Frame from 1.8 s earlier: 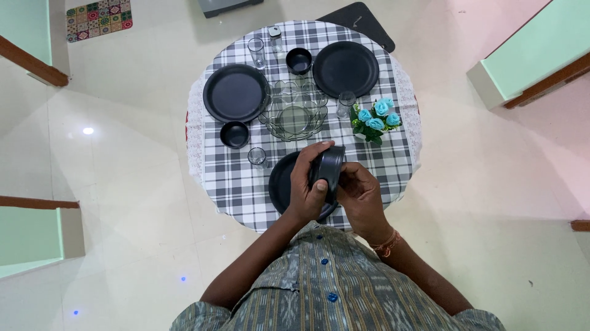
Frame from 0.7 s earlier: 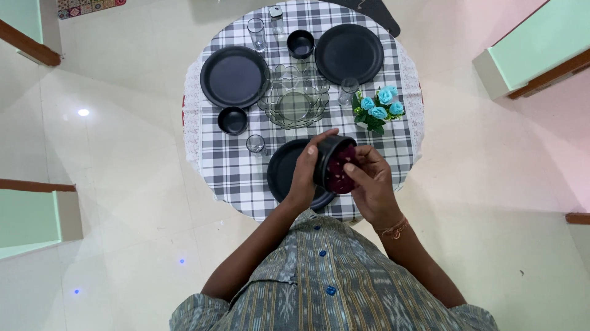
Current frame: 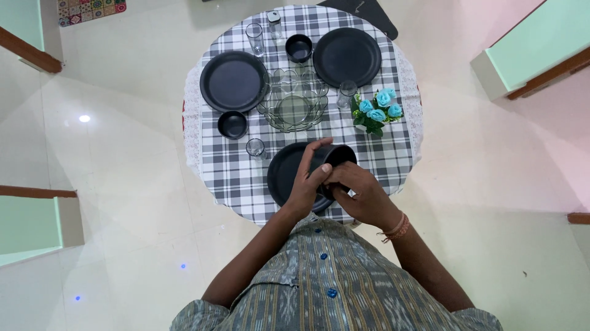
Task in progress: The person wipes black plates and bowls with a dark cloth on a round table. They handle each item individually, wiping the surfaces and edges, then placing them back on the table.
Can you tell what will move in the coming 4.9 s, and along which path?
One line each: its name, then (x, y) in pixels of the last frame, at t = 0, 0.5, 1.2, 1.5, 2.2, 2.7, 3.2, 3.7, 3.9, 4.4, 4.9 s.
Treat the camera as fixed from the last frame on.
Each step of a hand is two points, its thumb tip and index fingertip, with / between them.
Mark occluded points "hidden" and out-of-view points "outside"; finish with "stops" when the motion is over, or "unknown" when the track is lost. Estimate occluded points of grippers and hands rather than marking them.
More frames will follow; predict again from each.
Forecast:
small black bowl: (336, 167) (322, 162) (346, 196) (335, 175) (316, 147) (324, 161) (348, 185) (372, 178) (374, 172) (358, 180) (346, 176)
dark maroon cloth: (367, 154) (371, 152) (339, 161) (349, 147) (335, 158) (355, 154) (373, 159) (385, 153) (394, 155) (389, 169) (369, 169)
left hand: (329, 166)/(331, 144) (297, 148)/(312, 141) (338, 169)/(334, 148) (320, 150)/(329, 141) (310, 133)/(328, 130) (330, 143)/(335, 129) (344, 153)/(356, 150) (366, 180)/(373, 152) (385, 192)/(378, 146) (361, 179)/(358, 150) (359, 180)/(355, 155)
right hand: (332, 185)/(326, 179) (377, 153)/(380, 142) (358, 162)/(344, 158) (364, 164)/(357, 154) (338, 182)/(335, 176) (351, 175)/(355, 152) (375, 159)/(360, 145) (378, 166)/(367, 152) (372, 169)/(373, 153) (386, 167)/(377, 151) (379, 169)/(369, 150)

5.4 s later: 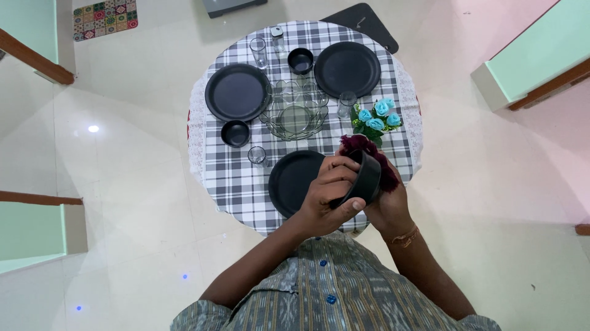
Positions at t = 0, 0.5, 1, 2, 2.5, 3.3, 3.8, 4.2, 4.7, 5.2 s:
small black bowl: (360, 180) (371, 170) (343, 159) (354, 162) stops
dark maroon cloth: (374, 158) (340, 157) (392, 191) (444, 204) (444, 194) (451, 189) (444, 191) (363, 197) outside outside
left hand: (366, 202)/(362, 197) (366, 207)/(364, 195) (348, 183)/(341, 180) (355, 180)/(355, 175) (355, 178)/(358, 173) (355, 177)/(362, 166) (385, 189)/(380, 173) (355, 195)/(352, 179) (263, 322)/(249, 306) outside
right hand: (380, 159)/(359, 149) (374, 177)/(362, 181) (406, 184)/(383, 179) (457, 198)/(432, 195) (455, 188)/(431, 188) (460, 182)/(437, 183) (450, 186)/(432, 186) (362, 202)/(354, 192) (285, 320)/(255, 314) outside

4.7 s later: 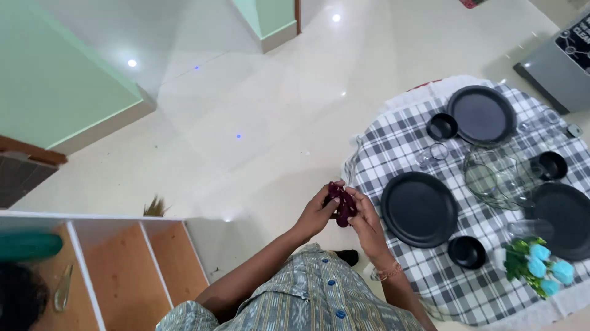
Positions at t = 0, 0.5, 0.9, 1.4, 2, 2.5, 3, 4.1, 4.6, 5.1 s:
dark maroon cloth: (342, 203) (216, 215) (171, 229) outside outside outside outside hidden hidden hidden
left hand: (337, 199)/(342, 184) (229, 215)/(222, 195) (189, 220)/(181, 210) (95, 325)/(85, 324) outside outside (69, 303)/(52, 304) (352, 234)/(352, 227) (382, 214)/(380, 210) (417, 179)/(416, 168)
right hand: (352, 217)/(347, 190) (228, 217)/(222, 199) (189, 232)/(168, 217) (167, 255)/(157, 247) (129, 264)/(126, 251) (129, 263)/(127, 250) (156, 257)/(158, 243) (406, 259)/(409, 247) (416, 257)/(417, 256) (429, 237)/(428, 244)

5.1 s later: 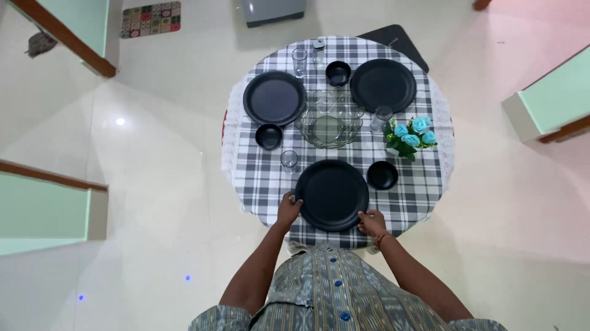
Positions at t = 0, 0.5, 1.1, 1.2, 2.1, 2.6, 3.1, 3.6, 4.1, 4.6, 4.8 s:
black dinner plate: (332, 195) (331, 204) (367, 217) (386, 224) (511, 217) (534, 168) (542, 125) (513, 79) (460, 59) (428, 73) (410, 77)
left hand: (303, 196)/(293, 186) (300, 205)/(300, 200) (337, 228)/(335, 220) (359, 234)/(355, 226) (505, 210)/(498, 201) (545, 171)/(534, 164) (573, 134)/(560, 131) (535, 78)/(523, 77) (498, 60)/(479, 62) (469, 75)/(450, 84) (447, 81)/(430, 89)
right hand: (357, 208)/(362, 209) (358, 219)/(358, 222) (411, 253)/(412, 252) (435, 264)/(435, 263) outside/(581, 249) outside outside outside (530, 21)/(521, 16) (477, 22)/(463, 18) (455, 31)/(443, 27)

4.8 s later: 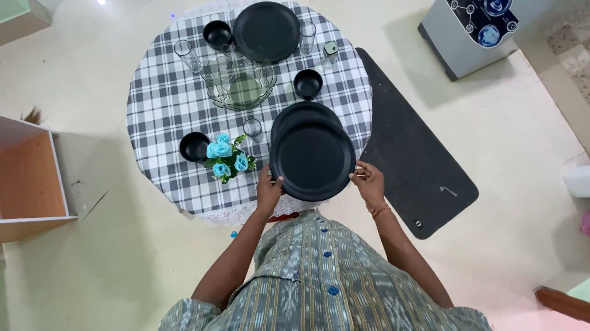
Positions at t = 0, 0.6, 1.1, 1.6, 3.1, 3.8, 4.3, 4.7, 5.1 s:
black dinner plate: (313, 160) (307, 141) (309, 132) (311, 136) (477, 130) (492, 62) outside outside outside
left hand: (283, 178)/(272, 163) (287, 158)/(271, 146) (291, 152)/(275, 141) (289, 155)/(277, 146) (435, 137)/(432, 114) (458, 65)/(451, 44) (438, 11)/outside outside outside
right hand: (351, 176)/(354, 163) (341, 146)/(343, 136) (341, 134)/(343, 124) (336, 131)/(338, 127) (522, 147)/(517, 142) (534, 77)/(526, 77) outside outside outside

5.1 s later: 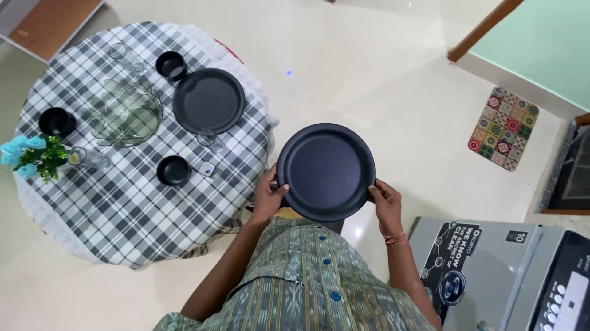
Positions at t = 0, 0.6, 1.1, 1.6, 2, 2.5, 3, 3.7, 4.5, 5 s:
black dinner plate: (326, 172) (296, 98) (275, 65) (238, 79) (223, 86) (207, 86) (203, 89) (202, 89) (223, 77) (238, 46)
left hand: (288, 183)/(282, 158) (267, 121)/(251, 104) (269, 102)/(245, 97) (242, 106)/(220, 108) (231, 113)/(214, 118) (223, 111)/(210, 117) (218, 114)/(212, 122) (219, 113)/(217, 122) (235, 102)/(233, 114) (235, 74)/(226, 83)
right hand: (370, 185)/(366, 178) (339, 94)/(334, 90) (304, 35)/(297, 38) (253, 47)/(249, 50) (227, 53)/(225, 57) (206, 55)/(204, 57) (201, 56)/(200, 58) (199, 61)/(194, 57) (230, 48)/(226, 48) (257, 24)/(254, 22)

